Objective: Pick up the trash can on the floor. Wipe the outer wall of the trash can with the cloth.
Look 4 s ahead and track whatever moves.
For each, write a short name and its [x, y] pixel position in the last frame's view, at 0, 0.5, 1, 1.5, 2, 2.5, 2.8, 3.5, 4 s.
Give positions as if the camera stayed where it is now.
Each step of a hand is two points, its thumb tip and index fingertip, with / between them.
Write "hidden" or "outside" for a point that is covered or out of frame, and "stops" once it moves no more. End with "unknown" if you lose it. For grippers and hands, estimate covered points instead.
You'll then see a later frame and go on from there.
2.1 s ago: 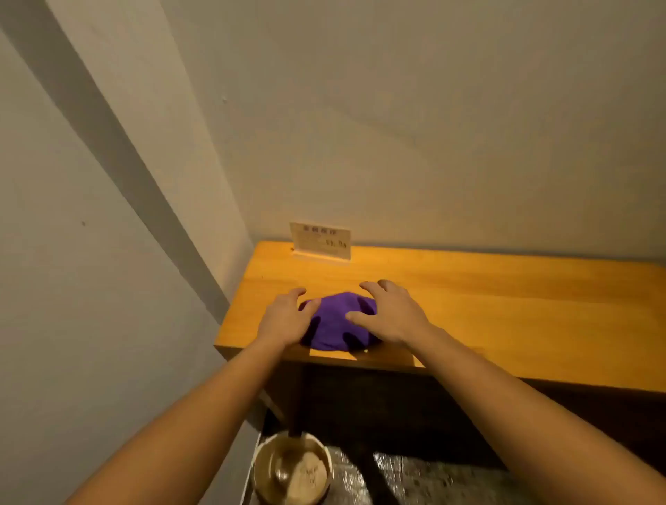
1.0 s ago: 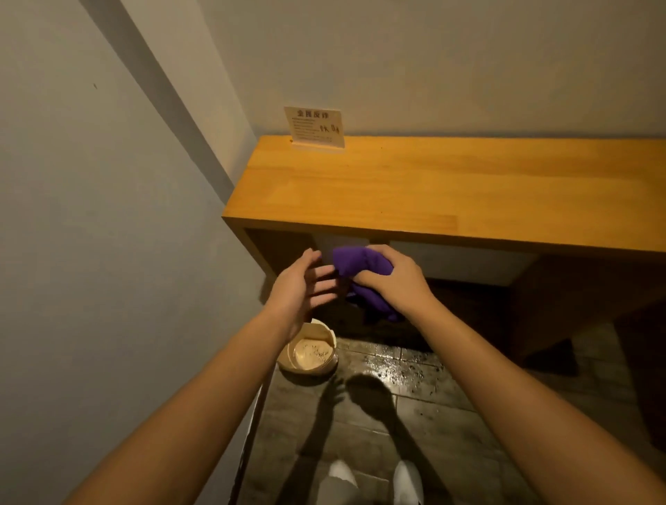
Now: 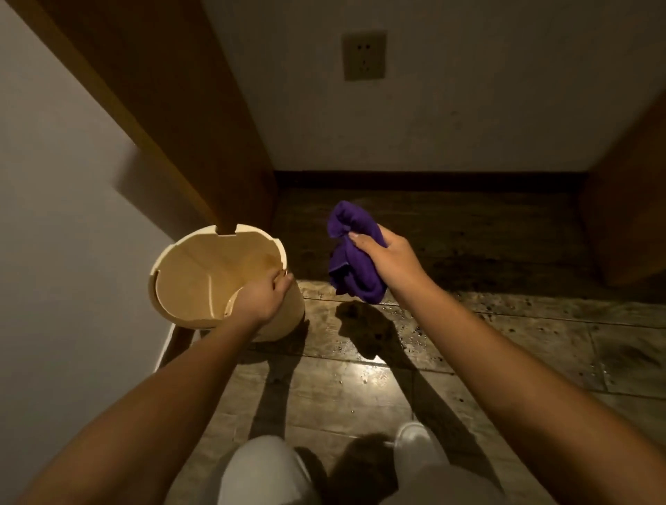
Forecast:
purple cloth: [356, 255] [361, 271] [285, 280] [350, 281] [389, 292] [349, 282] [408, 273] [368, 271] [310, 303]
cream plastic trash can: [226, 281] [309, 313] [332, 312] [327, 312] [332, 318] [332, 312] [338, 296] [325, 326] [328, 320]
left hand: [289, 273]/[283, 272] [255, 307]/[269, 302] [236, 268]/[270, 278] [271, 284]/[285, 292] [279, 297]/[295, 304] [293, 267]/[310, 273] [313, 264]/[306, 237] [277, 275]/[294, 287] [265, 273]/[308, 283]
right hand: [350, 237]/[350, 225] [356, 245]/[353, 242] [270, 289]/[277, 262] [342, 277]/[340, 268] [385, 277]/[386, 286] [348, 289]/[354, 273] [408, 268]/[408, 266] [367, 277]/[371, 263] [293, 326]/[294, 297]

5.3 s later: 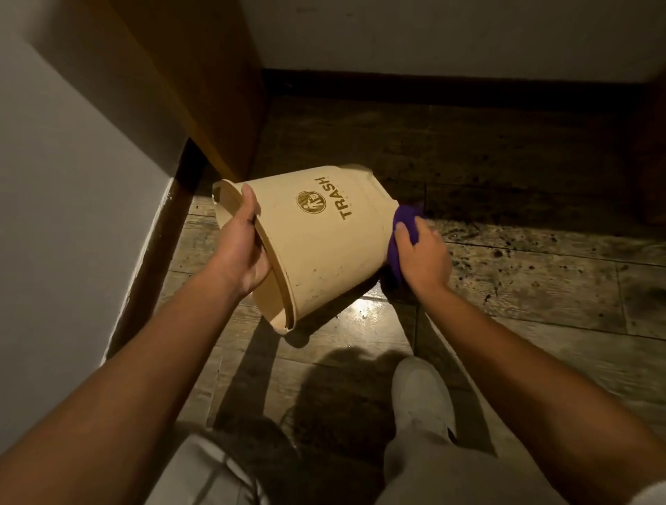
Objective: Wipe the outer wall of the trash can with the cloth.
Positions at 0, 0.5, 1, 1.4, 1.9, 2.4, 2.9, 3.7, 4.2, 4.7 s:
purple cloth: [402, 237] [316, 190] [369, 180] [376, 175] [345, 169] [379, 166] [381, 174] [382, 162] [406, 152] [408, 170]
cream plastic trash can: [307, 237] [297, 230] [301, 230] [307, 219] [318, 200] [323, 191] [315, 184] [320, 179] [326, 190] [328, 197]
left hand: [255, 189]/[288, 199] [239, 173]/[310, 182] [251, 172]/[306, 184] [261, 151]/[317, 171] [283, 136]/[332, 160] [297, 91]/[327, 136] [298, 107]/[322, 142] [304, 106]/[316, 143] [294, 125]/[307, 147] [262, 116]/[284, 145]
right hand: [403, 223]/[416, 217] [300, 219]/[302, 196] [368, 183]/[376, 179] [380, 169]/[382, 146] [327, 189]/[337, 160] [372, 150]/[382, 129] [378, 180]/[388, 161] [369, 173]/[380, 150] [400, 132]/[421, 104] [393, 178]/[406, 160]

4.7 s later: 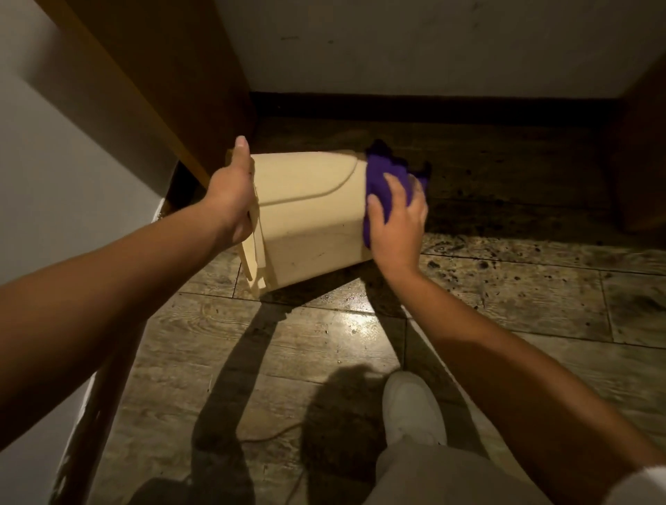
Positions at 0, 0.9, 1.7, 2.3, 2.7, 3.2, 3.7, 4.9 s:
purple cloth: [387, 187] [361, 189] [324, 197] [396, 210] [335, 195] [419, 211] [334, 182] [301, 274]
cream plastic trash can: [310, 216] [318, 235] [332, 224] [326, 210] [323, 207] [331, 209] [327, 204] [192, 234]
left hand: [242, 142]/[266, 167] [261, 167]/[279, 190] [278, 168]/[303, 183] [340, 182]/[349, 179] [307, 171]/[328, 182] [287, 154]/[299, 169] [293, 140]/[303, 161] [263, 179]/[261, 186]
right hand: [372, 196]/[386, 178] [345, 206]/[357, 184] [301, 224]/[314, 193] [393, 200]/[408, 184] [326, 206]/[339, 182] [415, 198]/[432, 186] [318, 196]/[332, 162] [281, 254]/[285, 212]

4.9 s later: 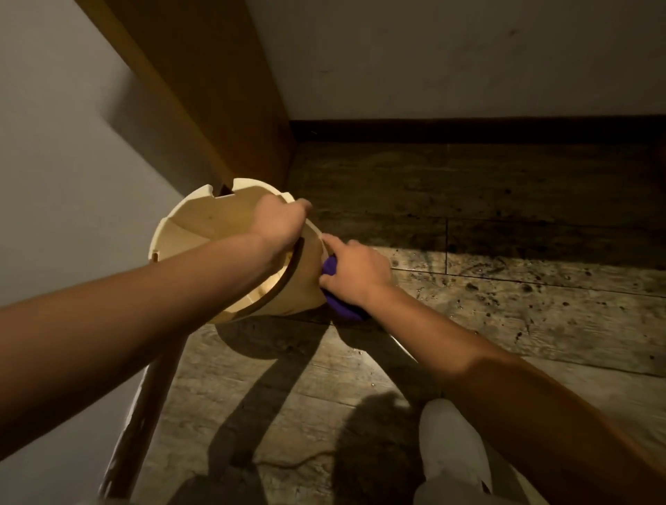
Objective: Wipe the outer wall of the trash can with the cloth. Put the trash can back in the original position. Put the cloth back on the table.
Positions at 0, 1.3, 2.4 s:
cream plastic trash can: [241, 255] [199, 220] [199, 220]

